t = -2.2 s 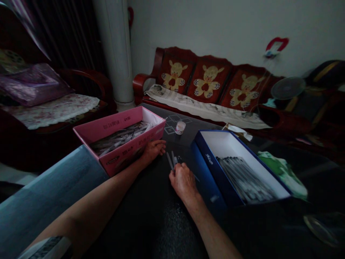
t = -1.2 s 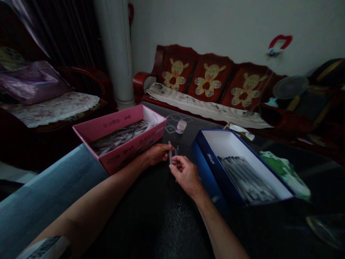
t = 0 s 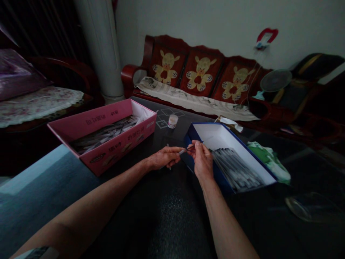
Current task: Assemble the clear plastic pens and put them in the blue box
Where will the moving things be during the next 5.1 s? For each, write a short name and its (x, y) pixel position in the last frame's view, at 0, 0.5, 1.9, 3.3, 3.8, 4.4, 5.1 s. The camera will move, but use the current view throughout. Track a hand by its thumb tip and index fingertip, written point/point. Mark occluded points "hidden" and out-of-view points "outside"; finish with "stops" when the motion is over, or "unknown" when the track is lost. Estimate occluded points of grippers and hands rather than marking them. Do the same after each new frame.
clear plastic pen barrel: (175, 156) (169, 159) (172, 151) (176, 150) (166, 148) stops
left hand: (182, 156)/(187, 152) (180, 154)/(186, 152) (174, 144)/(176, 144) (177, 151)/(180, 151) (177, 150)/(176, 149) (178, 151)/(178, 149) (179, 153)/(179, 151)
right hand: (198, 141)/(192, 142) (195, 142)/(193, 138) (175, 153)/(172, 151) (181, 150)/(180, 146) (180, 149)/(180, 147) (185, 147)/(181, 154) (184, 147)/(181, 159)

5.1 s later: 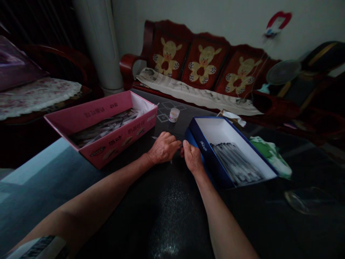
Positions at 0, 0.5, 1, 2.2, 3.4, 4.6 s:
clear plastic pen barrel: (168, 142) (167, 142) (167, 143) (179, 132) (166, 136) (177, 145)
left hand: (180, 147)/(181, 145) (180, 146)/(180, 145) (179, 147)/(179, 146) (177, 141)/(178, 134) (171, 135)/(175, 131) (178, 146)/(176, 151)
right hand: (185, 141)/(182, 153) (185, 142)/(182, 153) (184, 144)/(182, 152) (192, 141)/(186, 147) (180, 151)/(176, 142) (184, 142)/(185, 139)

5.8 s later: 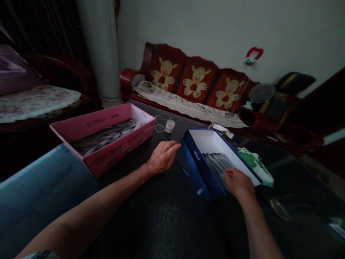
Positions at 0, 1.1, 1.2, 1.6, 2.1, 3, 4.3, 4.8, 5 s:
clear plastic pen barrel: (160, 162) (160, 162) (160, 162) (160, 162) (160, 162) (159, 159) (175, 153) (174, 157) (173, 158)
thin pen ink refill: hidden hidden hidden hidden hidden hidden (169, 144) (155, 132) (158, 135)
left hand: (174, 154)/(181, 145) (118, 126)/(118, 129) (117, 127)/(118, 129) (117, 134)/(118, 136) (111, 135)/(110, 135) (135, 104)/(129, 108) (173, 145)/(175, 147) (157, 127)/(153, 119) (154, 123)/(146, 114)

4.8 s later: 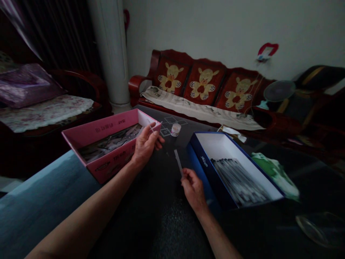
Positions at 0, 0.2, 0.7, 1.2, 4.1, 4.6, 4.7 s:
clear plastic pen barrel: (179, 164) (178, 165) (176, 165) (176, 162) hidden (174, 156) (175, 158)
thin pen ink refill: (159, 138) (161, 141) (167, 149) hidden hidden hidden hidden
left hand: (161, 132)/(157, 124) (157, 129)/(149, 119) (166, 140)/(168, 137) (176, 154)/(178, 145) (131, 124)/(131, 125) (173, 156)/(172, 162) (173, 158)/(172, 163)
right hand: (183, 177)/(180, 172) (183, 177)/(180, 173) (184, 177)/(180, 173) (179, 175)/(179, 172) (169, 165)/(166, 163) (177, 157)/(177, 156) (176, 158)/(176, 158)

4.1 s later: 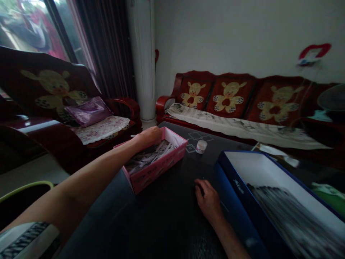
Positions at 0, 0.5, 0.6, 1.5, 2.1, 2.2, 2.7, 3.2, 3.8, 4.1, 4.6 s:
clear plastic pen barrel: hidden (203, 176) (203, 178) (201, 179) (199, 179) (199, 179) (188, 177) (189, 177) (190, 179) (190, 178) (196, 172)
left hand: (161, 141)/(160, 142) (201, 176)/(201, 182) (201, 178)/(200, 184) (199, 182)/(204, 172) (199, 181)/(201, 184) (199, 181)/(202, 183) (200, 180)/(202, 180) (202, 183)/(203, 181) (203, 184)/(203, 183) (202, 185)/(202, 185) (202, 180)/(204, 170)
right hand: (197, 185)/(193, 182) (206, 178)/(206, 176) (206, 178)/(205, 178) (203, 179)/(201, 176) (203, 179)/(202, 176) (204, 179)/(202, 176) (204, 179)/(202, 178) (207, 180)/(205, 183) (206, 180)/(207, 191) (205, 181)/(204, 189) (209, 175)/(206, 184)

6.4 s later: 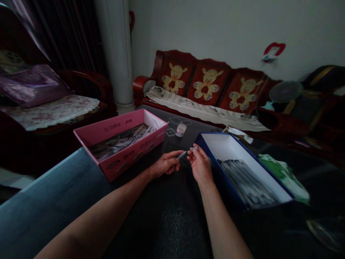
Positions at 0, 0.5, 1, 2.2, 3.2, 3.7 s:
clear plastic pen barrel: (178, 158) (180, 159) (181, 159) (245, 158) hidden hidden
small clear pen cap: (192, 150) (187, 153) (186, 156) hidden hidden hidden
left hand: (180, 160)/(184, 153) (181, 162)/(185, 154) (184, 160)/(183, 169) (176, 152)/(181, 156) (180, 136)/(182, 138) (144, 132)/(143, 128)
right hand: (193, 149)/(194, 145) (188, 152)/(187, 149) (188, 151)/(185, 150) (256, 163)/(263, 165) (194, 168)/(193, 167) (189, 171)/(188, 168)

